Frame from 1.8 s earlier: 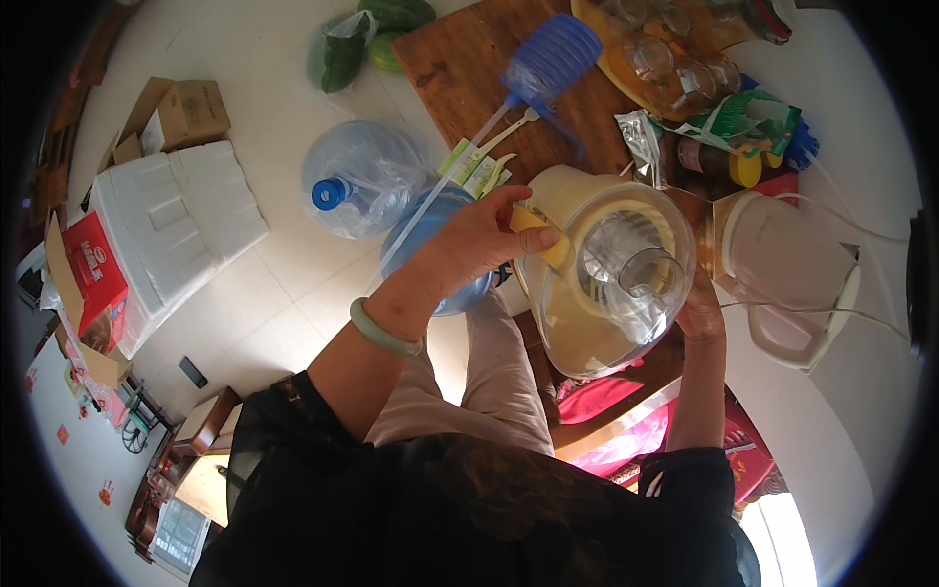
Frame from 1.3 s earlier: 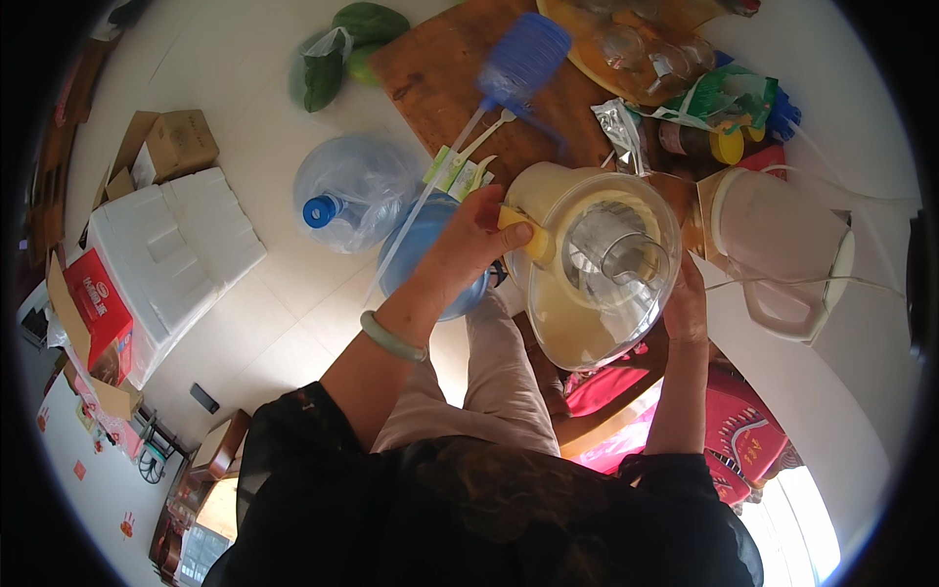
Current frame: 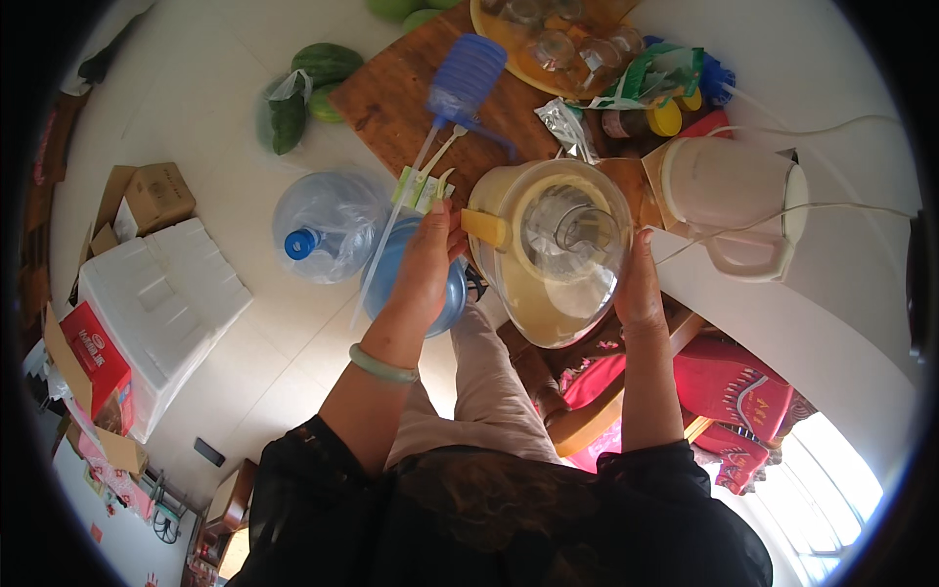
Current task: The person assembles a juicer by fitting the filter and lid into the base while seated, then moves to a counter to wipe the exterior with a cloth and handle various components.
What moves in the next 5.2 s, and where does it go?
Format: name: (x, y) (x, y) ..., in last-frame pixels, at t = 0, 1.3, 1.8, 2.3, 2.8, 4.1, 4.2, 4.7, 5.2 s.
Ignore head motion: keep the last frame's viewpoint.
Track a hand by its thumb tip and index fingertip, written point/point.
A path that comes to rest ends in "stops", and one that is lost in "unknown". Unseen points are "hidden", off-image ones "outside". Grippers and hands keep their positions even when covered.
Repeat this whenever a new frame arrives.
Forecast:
cream-yellow juicer with clear lid: (549, 247) (560, 243) (562, 242) (531, 238) (554, 239) (574, 231) (575, 233) (584, 238) (555, 245)
left hand: (445, 202)/(452, 203) (481, 204)/(487, 205) (515, 264)/(482, 212) (517, 269)/(470, 208) (508, 263)/(482, 212) (508, 217)/(487, 203) (508, 215)/(491, 207) (480, 256)/(469, 236) (472, 308)/(456, 272)
right hand: (648, 230)/(612, 211) (667, 223)/(637, 209) (674, 223)/(649, 207) unknown

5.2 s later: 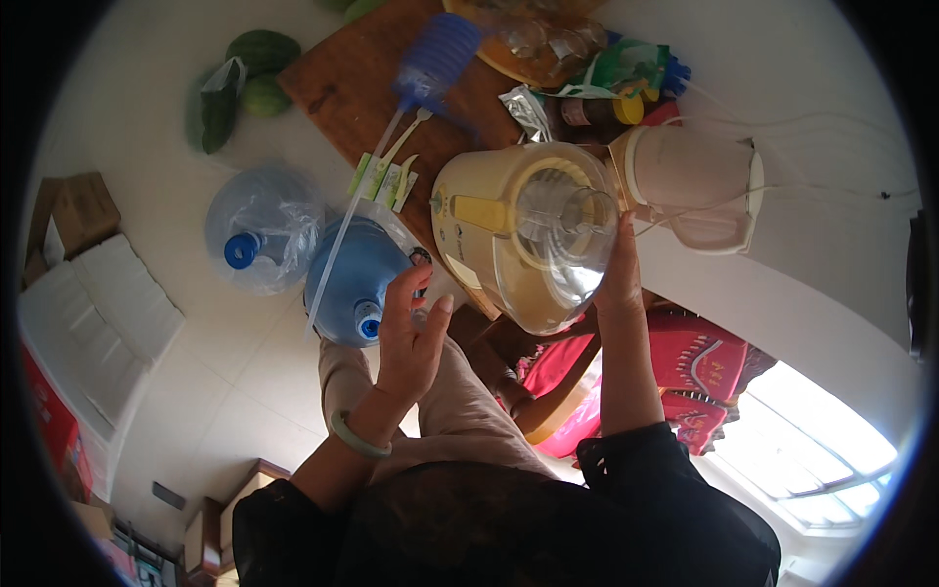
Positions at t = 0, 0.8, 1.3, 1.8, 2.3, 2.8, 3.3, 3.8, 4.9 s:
cream-yellow juicer with clear lid: (525, 232) (571, 230) (570, 224) (545, 224) (545, 226) (550, 231) (551, 227) (554, 229) (562, 228)
white cleaning cloth: hidden (655, 246) (655, 246) (655, 246) (655, 246) (655, 246) (632, 242) (685, 239) (642, 247)
left hand: (455, 304)/(432, 267) (531, 300)/(477, 244) (521, 300)/(471, 244) (506, 301)/(470, 247) (510, 299)/(463, 245) (503, 295)/(465, 243) (523, 300)/(469, 244) (522, 299)/(475, 242) (531, 300)/(484, 242)
right hand: (632, 210)/(593, 193) (590, 233)/(558, 212) (586, 233)/(549, 211) (549, 196)/(531, 194) (556, 183)/(534, 188) (579, 142)/(530, 130) (549, 241)/(560, 221) (595, 239)/(593, 221) (565, 250)/(563, 223)

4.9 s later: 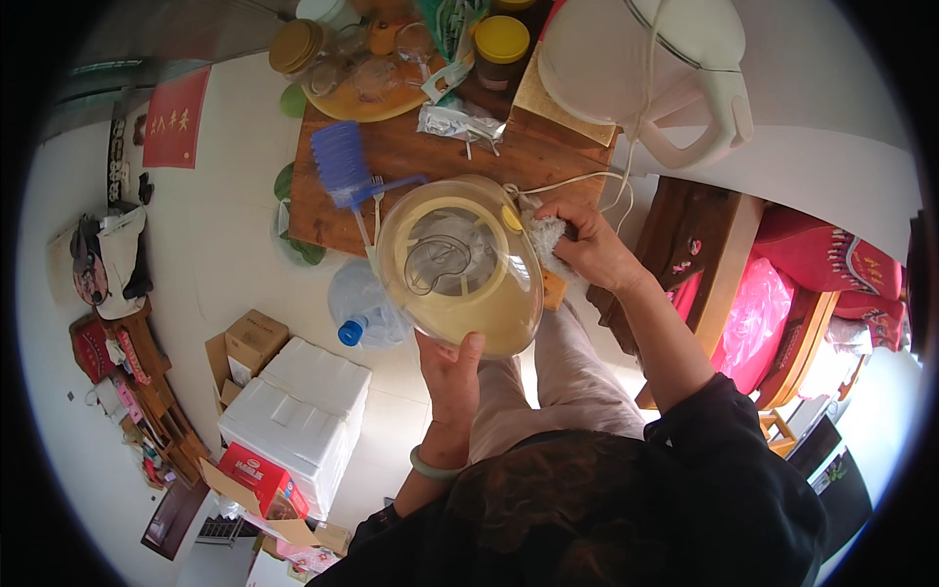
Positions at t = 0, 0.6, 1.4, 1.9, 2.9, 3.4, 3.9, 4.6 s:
cream-yellow juicer with clear lid: (459, 264) (447, 281) (438, 291) (478, 254) (484, 255) (483, 254) (489, 247) (488, 247)
white cleaning cloth: (547, 239) (575, 306) (386, 298) (404, 290) (401, 296) (411, 309) (419, 285) (430, 282)
left hand: (478, 332)/(437, 290) (492, 323)/(437, 283) (399, 308)/(364, 280) (408, 307)/(401, 284) (408, 310)/(396, 287) (413, 317)/(406, 297) (441, 299)/(411, 270) (442, 300)/(418, 269)
right hand: (549, 238)/(530, 212) (578, 296)/(559, 280) (555, 313)/(539, 289) (535, 184)/(530, 161) (543, 179)/(531, 162) (548, 177)/(534, 159) (564, 173)/(548, 156) (567, 173)/(551, 156)

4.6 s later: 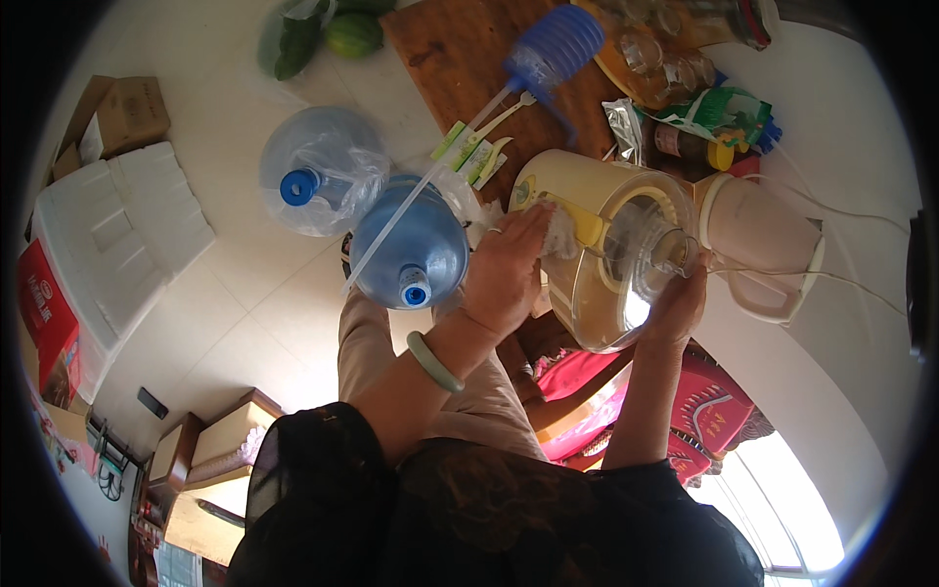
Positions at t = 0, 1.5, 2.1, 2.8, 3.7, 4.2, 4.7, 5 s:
white cleaning cloth: (555, 232) (584, 260) (589, 244) (596, 238) (487, 292) (509, 250) (525, 266) (533, 285)
left hand: (533, 254)/(557, 211) (556, 270)/(590, 227) (567, 260)/(592, 218) (598, 244)/(584, 210) (487, 279)/(489, 262) (505, 247)/(510, 225) (520, 272)/(532, 252) (528, 285)/(539, 265)
right hand: (704, 259)/(688, 235) (706, 258)/(687, 237) (707, 260)/(684, 237) (706, 260)/(681, 237) (706, 259)/(685, 236) (708, 261)/(691, 243) (700, 250)/(682, 226) (702, 240)/(683, 217)

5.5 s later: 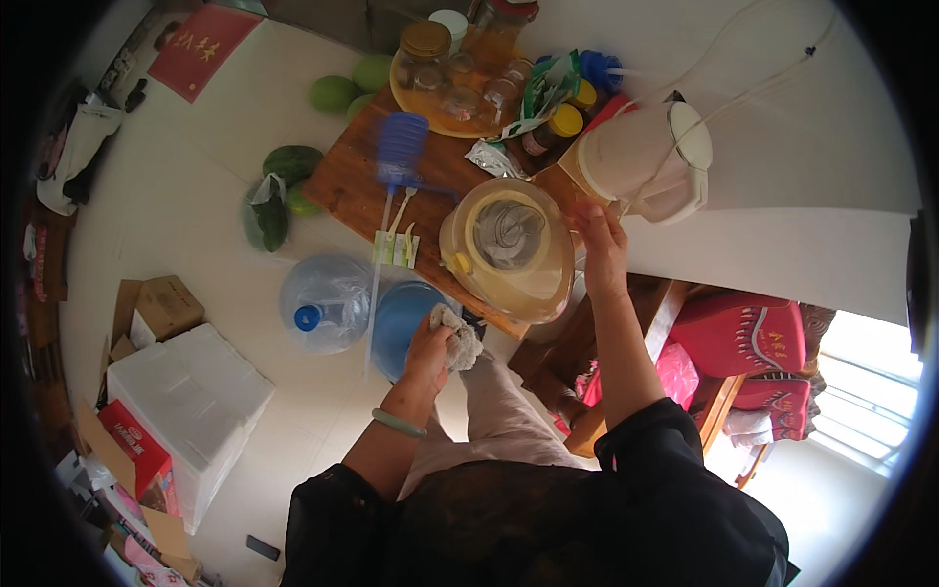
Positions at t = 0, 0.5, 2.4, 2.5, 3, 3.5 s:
white cleaning cloth: (456, 338) (490, 386) (541, 268) (534, 265) (534, 294) (609, 389)
left hand: (452, 324)/(450, 307) (491, 403)/(495, 366) (364, 465)/(359, 459) (368, 466)/(364, 460) (414, 436)/(409, 422) (640, 178)/(632, 165)
right hand: (594, 210)/(582, 202) (507, 383)/(486, 365) (528, 286)/(543, 266) (518, 290)/(534, 266) (540, 310)/(544, 300) (632, 395)/(621, 369)

